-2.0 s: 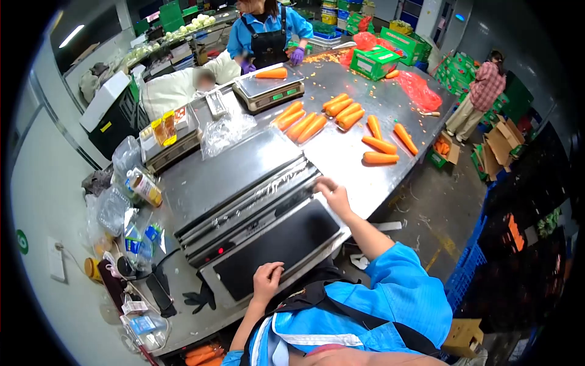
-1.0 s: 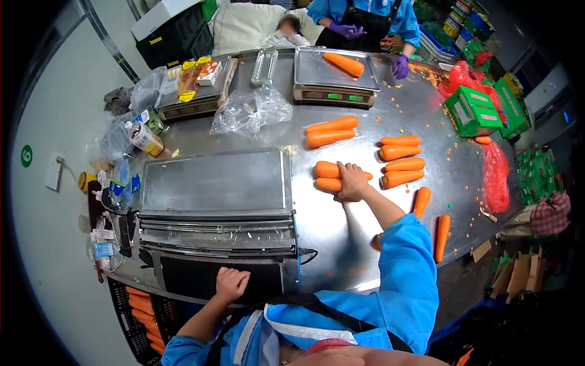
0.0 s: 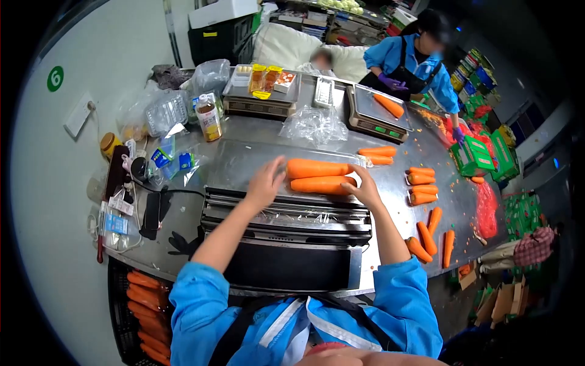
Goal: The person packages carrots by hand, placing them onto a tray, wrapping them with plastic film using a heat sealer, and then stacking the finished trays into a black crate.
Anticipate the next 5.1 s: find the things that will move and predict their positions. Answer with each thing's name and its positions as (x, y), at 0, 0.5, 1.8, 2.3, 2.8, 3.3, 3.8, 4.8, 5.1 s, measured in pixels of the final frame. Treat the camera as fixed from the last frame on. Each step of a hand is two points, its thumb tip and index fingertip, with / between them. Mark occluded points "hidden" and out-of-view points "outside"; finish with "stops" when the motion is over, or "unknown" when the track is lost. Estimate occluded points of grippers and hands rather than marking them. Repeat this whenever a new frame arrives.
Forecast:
clear tray of two carrots: (321, 177) (318, 178) (312, 183) (306, 184) (313, 204) (304, 260) (303, 288) (347, 334) (361, 321)
left hand: (285, 178)/(286, 164) (284, 175)/(298, 158) (248, 186)/(251, 191) (272, 156)/(275, 155) (268, 192)/(274, 183) (260, 258)/(262, 265) (238, 282)/(238, 290) (343, 322)/(348, 316) (359, 313)/(359, 305)
right hand: (341, 186)/(349, 165) (336, 201)/(351, 182) (376, 204)/(373, 209) (342, 170)/(339, 164) (360, 196)/(355, 203) (345, 264)/(338, 264) (358, 279)/(353, 288) (377, 324)/(357, 309) (366, 334)/(355, 309)

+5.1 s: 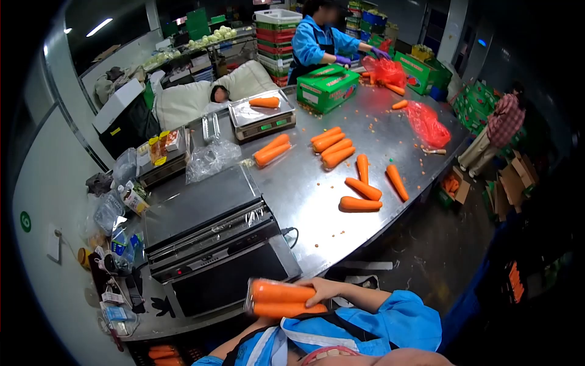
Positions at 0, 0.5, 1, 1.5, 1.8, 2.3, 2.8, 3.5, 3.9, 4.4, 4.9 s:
clear tray of two carrots: (286, 299) (230, 294) outside outside outside outside stops
clear tray of two carrots: (337, 153) (337, 153) (337, 153) (337, 153) (337, 153) (337, 153) (337, 153) (335, 152) (312, 175) (306, 180) (220, 201)
left hand: (282, 292)/(285, 285) (207, 297)/(219, 285) outside outside outside (152, 348)/(154, 345) (246, 281)/(247, 282) (269, 262)/(269, 262) stops
right hand: (307, 310)/(290, 291) (249, 322)/(240, 291) outside outside outside outside (302, 230)/(303, 224) (327, 166)/(325, 153) (317, 182)/(308, 157) (311, 183)/(304, 165) (228, 207)/(209, 183)

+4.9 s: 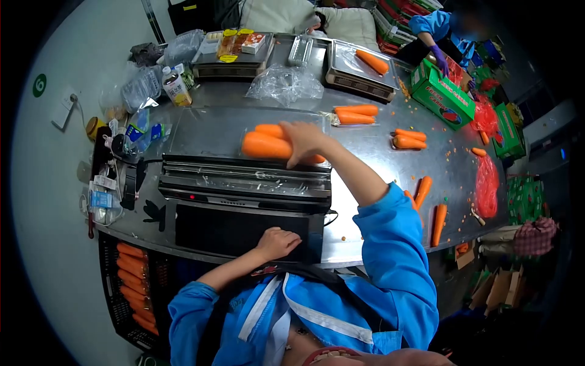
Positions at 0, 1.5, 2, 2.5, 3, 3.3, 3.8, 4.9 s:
clear tray of two carrots: (282, 145) (270, 148) (260, 210) (260, 234) (258, 267) (250, 282) (208, 294) (135, 312)
left hand: (299, 242)/(296, 240) (227, 135)/(235, 129) (209, 195)/(213, 202) (205, 222)/(207, 228) (220, 262)/(222, 262) (227, 274)/(230, 277) (184, 294)/(194, 285) (129, 309)/(129, 314)
right hand: (291, 164)/(283, 122) (314, 137)/(309, 136) (315, 191)/(304, 205) (306, 241)/(302, 243) (287, 266)/(284, 269) (250, 277)/(249, 279) (203, 301)/(200, 283) (151, 306)/(151, 299)

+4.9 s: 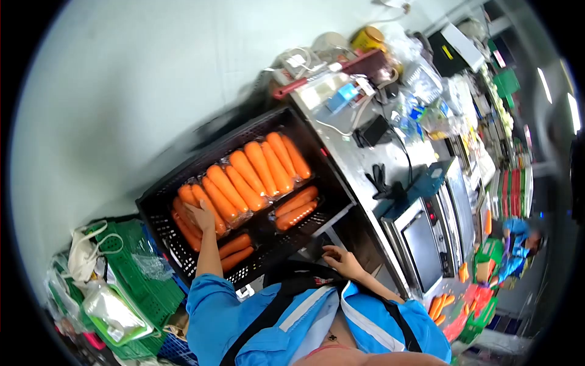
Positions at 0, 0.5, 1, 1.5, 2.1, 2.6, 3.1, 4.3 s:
clear tray of two carrots: (469, 242) (469, 242) (469, 242) (465, 243) (482, 245) (473, 232) (472, 233) (471, 244)
left hand: (200, 199)/(185, 200) (415, 236)/(416, 235) (438, 279)/(439, 279) (431, 277)/(435, 275) (439, 278)/(439, 277) (455, 248)/(457, 248) (461, 219)/(462, 221) (469, 222)/(464, 219)
right hand: (327, 259)/(326, 249) (430, 275)/(435, 270) (459, 259)/(468, 252) (460, 249)/(468, 236) (480, 254)/(489, 240) (473, 247)/(482, 238) (464, 265)/(464, 263) (475, 256)/(469, 257)

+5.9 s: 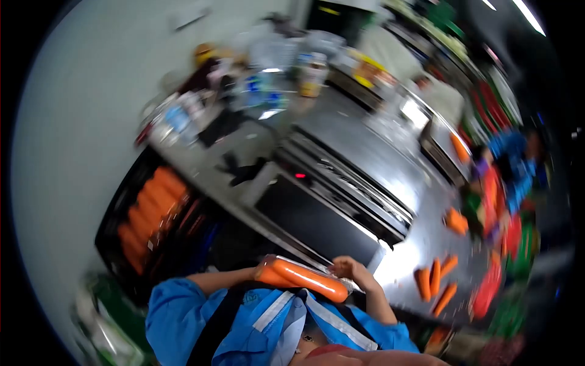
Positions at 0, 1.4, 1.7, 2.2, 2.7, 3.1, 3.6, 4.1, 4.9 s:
clear tray of two carrots: (302, 279) (109, 252) (109, 258) (111, 268) hidden hidden hidden hidden hidden
clear tray of two carrots: (456, 221) (456, 221) (456, 221) (456, 221) (456, 221) (456, 221) (456, 221) (457, 219) (428, 183)
left hand: (296, 272)/(308, 270) (121, 250)/(110, 250) (119, 252)/(112, 252) (142, 275)/(145, 275) (176, 256)/(180, 255) (302, 257)/(302, 256) (374, 260)/(374, 259) (356, 257)/(367, 256) (376, 255)/(376, 254)
right hand: (339, 272)/(328, 265) (162, 258)/(160, 251) (152, 261)/(150, 257) (164, 249)/(162, 247) (169, 237)/(171, 233) (360, 282)/(362, 278) (445, 246)/(451, 240) (451, 229)/(459, 211) (434, 204)/(442, 174)

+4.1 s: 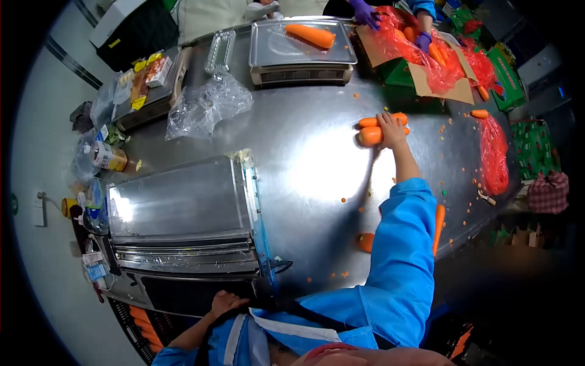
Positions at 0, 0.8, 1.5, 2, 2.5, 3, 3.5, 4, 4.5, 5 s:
clear tray of two carrots: (381, 129) (209, 210) (172, 227) (172, 227) (174, 233) (203, 291) (216, 319) (209, 351) (202, 356) (132, 338)
left hand: (242, 305)/(250, 300) (243, 309)/(242, 307) (124, 263)/(129, 261) (86, 222)/(92, 220) (133, 233)/(138, 218) (165, 288)/(170, 292) (170, 310)/(175, 317) (177, 344)/(181, 344) (196, 360)/(199, 351) (128, 339)/(123, 335)
right hand: (381, 150)/(377, 116) (237, 237)/(204, 189) (242, 267)/(227, 259) (207, 223)/(204, 219) (212, 217)/(214, 210) (238, 288)/(238, 292) (271, 316)/(271, 322) (207, 356)/(207, 351) outside/(197, 347) (157, 354)/(149, 341)

